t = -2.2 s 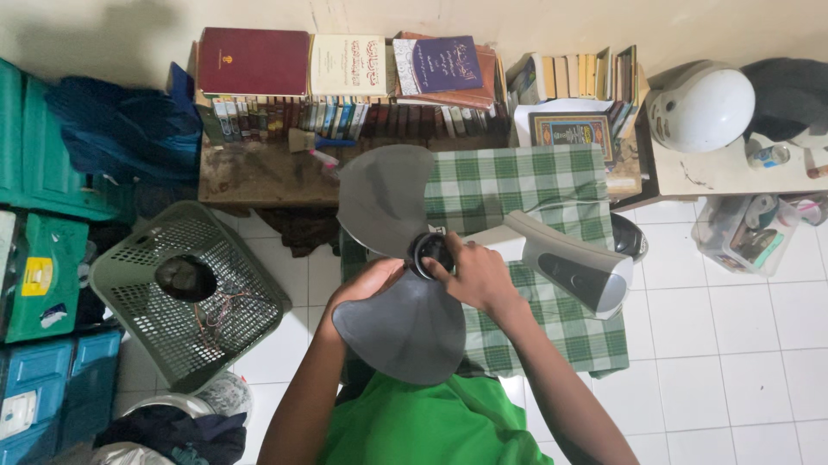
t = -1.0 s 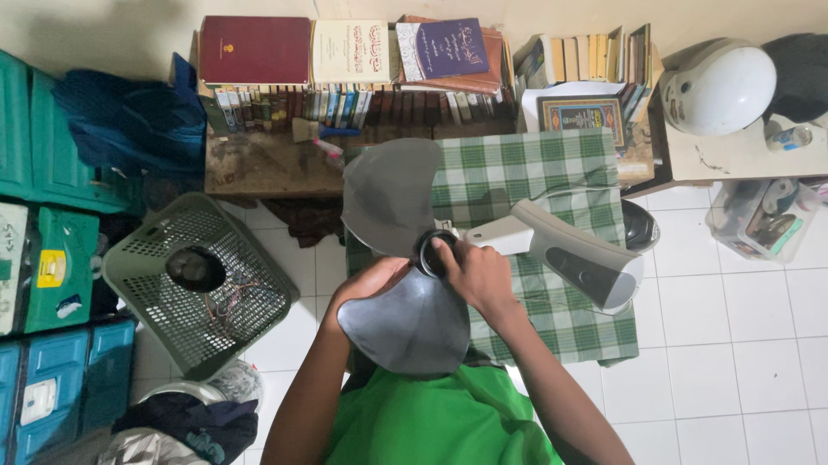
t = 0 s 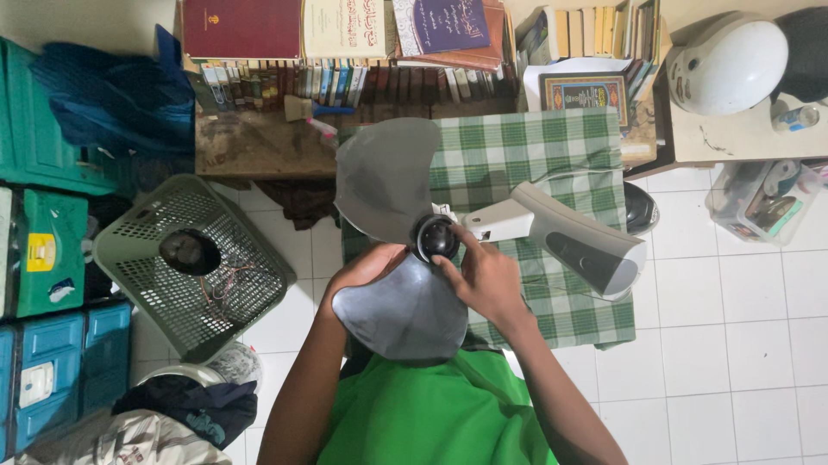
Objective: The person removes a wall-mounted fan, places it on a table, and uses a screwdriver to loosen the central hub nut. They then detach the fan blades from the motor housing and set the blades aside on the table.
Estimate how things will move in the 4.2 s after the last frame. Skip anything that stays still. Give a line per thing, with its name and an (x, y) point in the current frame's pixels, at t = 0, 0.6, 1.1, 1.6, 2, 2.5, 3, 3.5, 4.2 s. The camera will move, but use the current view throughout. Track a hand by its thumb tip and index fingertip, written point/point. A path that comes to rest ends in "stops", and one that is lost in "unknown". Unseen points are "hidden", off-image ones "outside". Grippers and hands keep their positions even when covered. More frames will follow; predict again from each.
round black hub nut: (439, 238) (439, 237) (438, 237) (439, 237) (438, 238) (439, 237) (438, 237) (437, 240) (478, 253)
right hand: (437, 260)/(455, 228) (440, 257)/(455, 252) (437, 253)/(455, 233) (433, 258)/(452, 258) (428, 260)/(446, 223) (429, 254)/(449, 227) (441, 247)/(455, 235) (433, 259)/(445, 226) (468, 261)/(490, 256)

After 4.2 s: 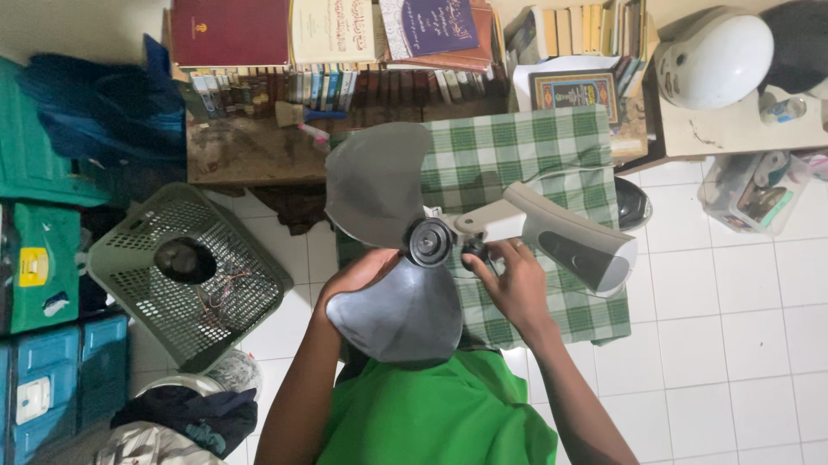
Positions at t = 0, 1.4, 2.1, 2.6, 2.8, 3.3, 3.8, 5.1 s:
grey plastic fan blades: (410, 242) (412, 241) (415, 246) (417, 249) (418, 247) (419, 248) (419, 247) (470, 228)
round black hub nut: (477, 252) (537, 275) (535, 295) stops
white fan body with motor and base: (510, 218) (509, 219) (514, 222) (517, 224) (516, 222) (517, 222) (513, 222) (527, 208)
left hand: (403, 244)/(423, 254) (403, 244)/(422, 255) (397, 246)/(414, 255) (405, 267)/(392, 225) (421, 269)/(407, 229) (423, 264)/(411, 229) (420, 265)/(409, 233) (425, 266)/(408, 218)
right hand: (468, 260)/(489, 254) (516, 274)/(532, 269) (409, 262)/(445, 214) (406, 266)/(445, 211) (407, 264)/(443, 210) (410, 263)/(444, 213) (412, 263)/(444, 214) (459, 247)/(498, 199)

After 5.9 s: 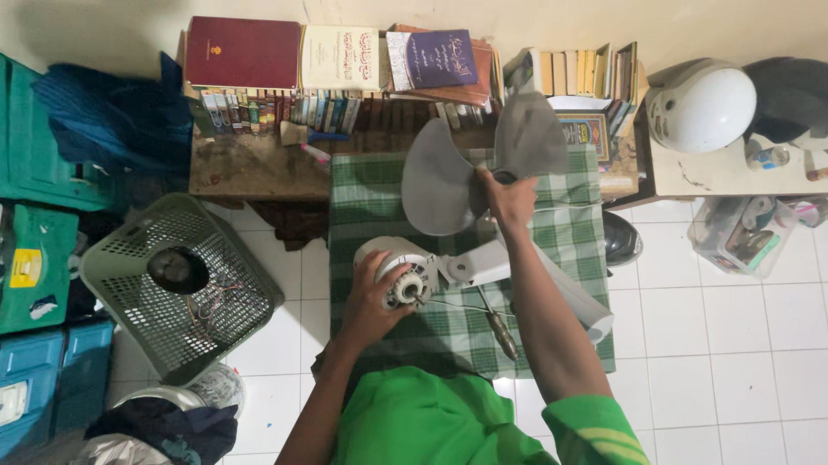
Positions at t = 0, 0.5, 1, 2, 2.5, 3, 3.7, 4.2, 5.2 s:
grey plastic fan blades: (489, 174) (475, 185) (471, 192) (467, 208) stops
screwdriver with dark handle: (497, 325) (497, 325) (497, 325) (488, 331) (489, 328) (491, 337) (460, 340) (445, 330) (441, 325)
left hand: (411, 310)/(407, 268) (412, 310)/(408, 268) (409, 310)/(405, 268) (403, 330)/(391, 261) (394, 316)/(378, 251) (398, 321)/(376, 263) (404, 322)/(384, 257) stops
right hand: (479, 172)/(524, 184) (461, 182)/(500, 202) (467, 199)/(495, 202) (480, 329)/(486, 321) (483, 337)/(491, 321) (483, 341)/(485, 331) (470, 347)/(459, 332) (457, 332)/(451, 318) (456, 327)/(451, 315)

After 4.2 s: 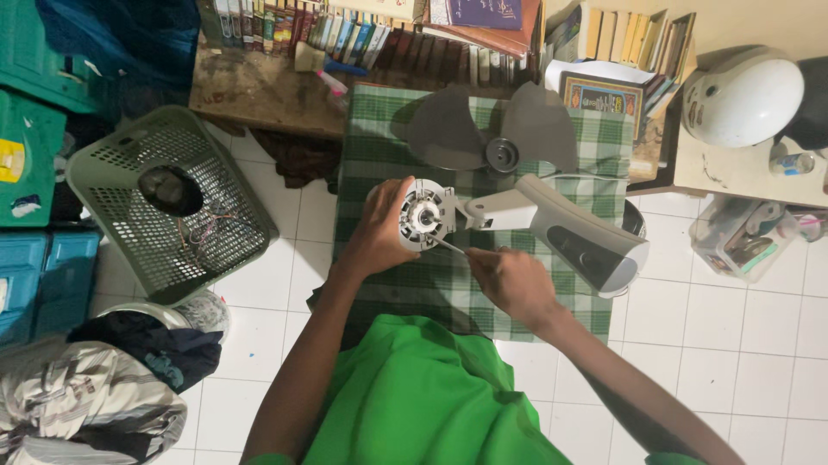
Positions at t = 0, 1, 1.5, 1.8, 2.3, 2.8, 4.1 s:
screwdriver with dark handle: (470, 256) (464, 250) (465, 249) (465, 248) (465, 246) (457, 235) (453, 246)
right hand: (473, 266)/(468, 252) (473, 261)/(467, 249) (473, 255)/(470, 247) (473, 255)/(468, 246) (475, 259)/(469, 245) (465, 242)/(469, 246) (478, 251)/(490, 243)

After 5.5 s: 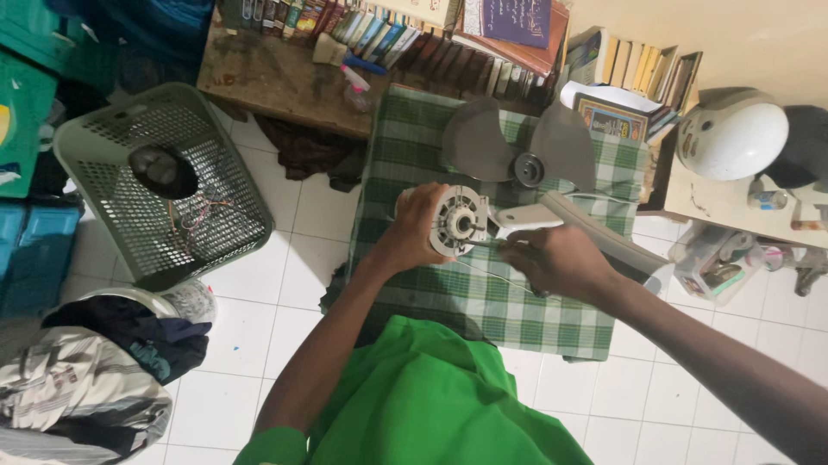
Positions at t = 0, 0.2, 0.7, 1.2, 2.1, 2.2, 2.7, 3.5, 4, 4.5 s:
left hand: (451, 260)/(445, 188) (450, 258)/(444, 187) (446, 260)/(440, 186) (446, 259)/(439, 184) (440, 256)/(435, 180) stops
right hand: (513, 255)/(503, 244) (525, 240)/(513, 250) (511, 261)/(497, 251) (508, 234)/(511, 243) (501, 251)/(521, 228) (500, 250)/(520, 226) (492, 253)/(511, 230) (491, 249)/(512, 233) (504, 269)/(506, 241) (500, 262)/(505, 242)

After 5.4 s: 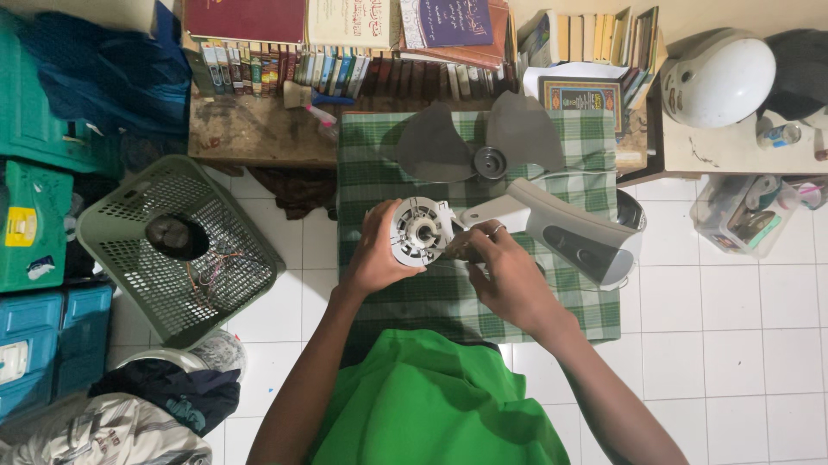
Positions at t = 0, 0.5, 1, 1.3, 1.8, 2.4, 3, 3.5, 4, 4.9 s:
screwdriver with dark handle: (466, 252) (469, 252) (466, 253) (469, 252) (472, 254) (473, 254) (487, 282) (475, 312) (483, 279) (433, 236)
right hand: (466, 270)/(456, 243) (458, 257)/(467, 233) (459, 267)/(463, 229) (460, 262)/(467, 234) (461, 258)/(477, 237) (464, 262)/(480, 239) (513, 298)/(514, 289) (472, 344)/(467, 324) (486, 296)/(490, 289) (409, 243)/(439, 223)

